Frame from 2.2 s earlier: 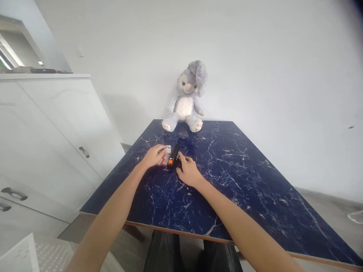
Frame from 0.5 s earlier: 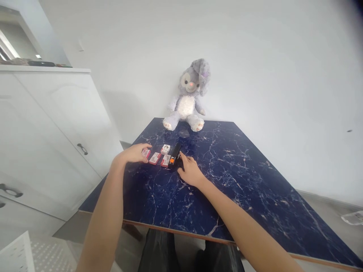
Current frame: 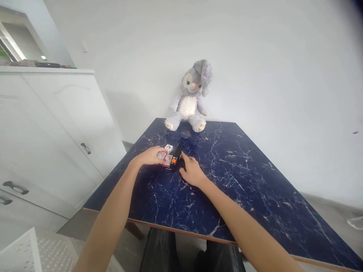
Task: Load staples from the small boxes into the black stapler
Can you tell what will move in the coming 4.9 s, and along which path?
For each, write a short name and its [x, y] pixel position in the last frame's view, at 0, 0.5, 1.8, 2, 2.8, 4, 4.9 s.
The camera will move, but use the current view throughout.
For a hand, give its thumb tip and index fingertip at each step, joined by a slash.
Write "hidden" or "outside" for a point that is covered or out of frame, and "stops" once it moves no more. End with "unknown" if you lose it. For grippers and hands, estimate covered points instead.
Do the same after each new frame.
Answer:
black stapler with orange button: [177, 156] [178, 157] [177, 156] [180, 158] [190, 160] [191, 163] [192, 163]
white staple box with dark picture: [168, 148] [168, 148] [168, 148] [168, 148] [174, 147] [181, 157] [181, 157]
red and white staple box: [162, 156] [159, 155] [165, 158] hidden hidden [171, 162] [191, 192]
left hand: [165, 162]/[169, 154] [162, 158]/[161, 154] [171, 162]/[167, 149] [170, 169]/[172, 156] [173, 156]/[172, 143] [174, 172]/[179, 155] [194, 199]/[197, 181]
right hand: [183, 168]/[182, 153] [183, 168]/[183, 152] [182, 162]/[182, 142] [186, 163]/[184, 150] [198, 165]/[197, 159] [203, 171]/[202, 166] [204, 171]/[202, 165]

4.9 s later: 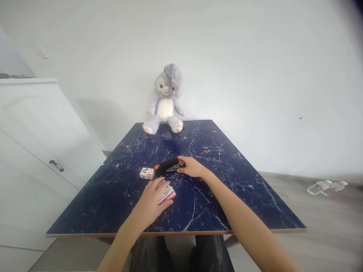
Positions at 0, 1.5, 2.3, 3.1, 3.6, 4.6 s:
white staple box with dark picture: [147, 173] [152, 179] [155, 154] [151, 156] [155, 160] [155, 161]
red and white staple box: [167, 194] [162, 200] [173, 182] [184, 171] [179, 177] [180, 179]
red and white staple box: hidden [166, 179] [159, 158] [156, 159] stops
left hand: [170, 200]/[171, 182] [153, 184]/[153, 174] [157, 161]/[155, 149] [152, 159]/[153, 153] [156, 163]/[159, 158] [157, 166]/[159, 159]
right hand: [179, 171]/[177, 166] [167, 204]/[163, 202] [176, 189]/[175, 183] [187, 177]/[185, 172] [182, 185]/[183, 179] [180, 169]/[181, 169]

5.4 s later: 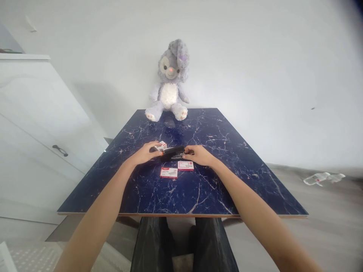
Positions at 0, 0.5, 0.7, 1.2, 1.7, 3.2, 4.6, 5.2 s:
red and white staple box: [168, 173] [168, 173] [168, 173] [168, 172] [178, 147] [172, 149] [175, 146] [170, 145]
left hand: [161, 153]/[162, 145] [158, 147]/[160, 142] [160, 149]/[162, 144] [160, 144]/[163, 144] [173, 159]/[177, 144] [168, 150]/[170, 144] [167, 145]/[170, 141] [165, 143]/[165, 141]
right hand: [184, 156]/[185, 156] [190, 154]/[188, 156] [183, 157]/[181, 158] [170, 179]/[166, 170] [177, 148]/[182, 141] [180, 149]/[183, 145] [184, 144]/[186, 142] [177, 153]/[178, 150]

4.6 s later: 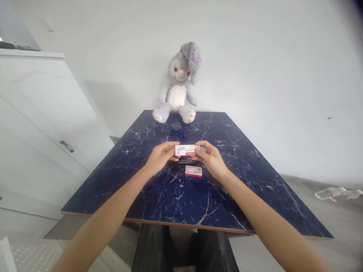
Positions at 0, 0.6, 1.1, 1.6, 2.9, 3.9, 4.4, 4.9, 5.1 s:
left hand: [177, 149]/[180, 144] [176, 147]/[175, 144] [173, 143]/[174, 144] [176, 146]/[174, 139] [173, 142]/[174, 145] [176, 145]/[174, 151] [178, 147]/[174, 152] [176, 147]/[175, 142] [175, 147]/[175, 141]
right hand: [195, 149]/[197, 146] [187, 157]/[188, 154] [186, 157]/[188, 155] [190, 152]/[190, 155] [188, 160]/[189, 158] [197, 156]/[190, 152] [195, 153]/[192, 149] [197, 150]/[195, 149] [200, 148]/[198, 147]

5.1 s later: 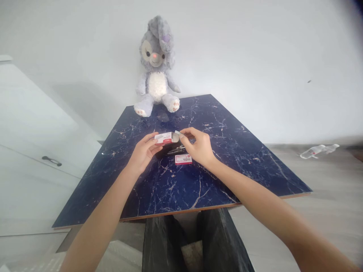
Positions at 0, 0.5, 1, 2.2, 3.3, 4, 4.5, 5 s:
red and white staple box: [164, 138] [167, 140] [169, 141] [169, 143] [174, 141] stops
left hand: [157, 139]/[158, 134] [164, 145]/[159, 140] [166, 149]/[163, 142] [169, 155]/[166, 139] [168, 153]/[170, 145] [170, 153]/[173, 148] [170, 154]/[175, 151] [171, 153]/[176, 148]
right hand: [182, 136]/[180, 135] [183, 135]/[179, 135] [180, 135]/[176, 136] [174, 144]/[171, 136] [171, 148]/[173, 138] [172, 152]/[176, 138] [173, 153]/[175, 139] [175, 152]/[177, 137]

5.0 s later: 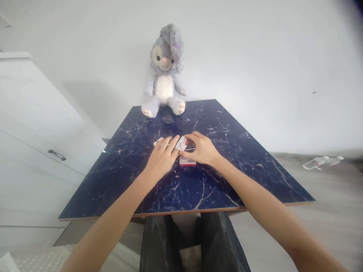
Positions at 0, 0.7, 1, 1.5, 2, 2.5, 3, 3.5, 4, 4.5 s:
left hand: [177, 153]/[182, 149] [178, 156]/[181, 154] [175, 155]/[179, 153] [177, 151]/[173, 143] [173, 148]/[169, 148] [172, 148]/[175, 148] [171, 150]/[175, 147] [172, 153]/[171, 151] [164, 144]/[163, 142] [165, 139]/[164, 139]
right hand: [181, 153]/[184, 139] [182, 155]/[182, 144] [181, 154]/[181, 143] [177, 150]/[178, 141] [179, 149]/[179, 141] [184, 145]/[179, 140] [184, 144]/[181, 140] [187, 143]/[182, 139] stops

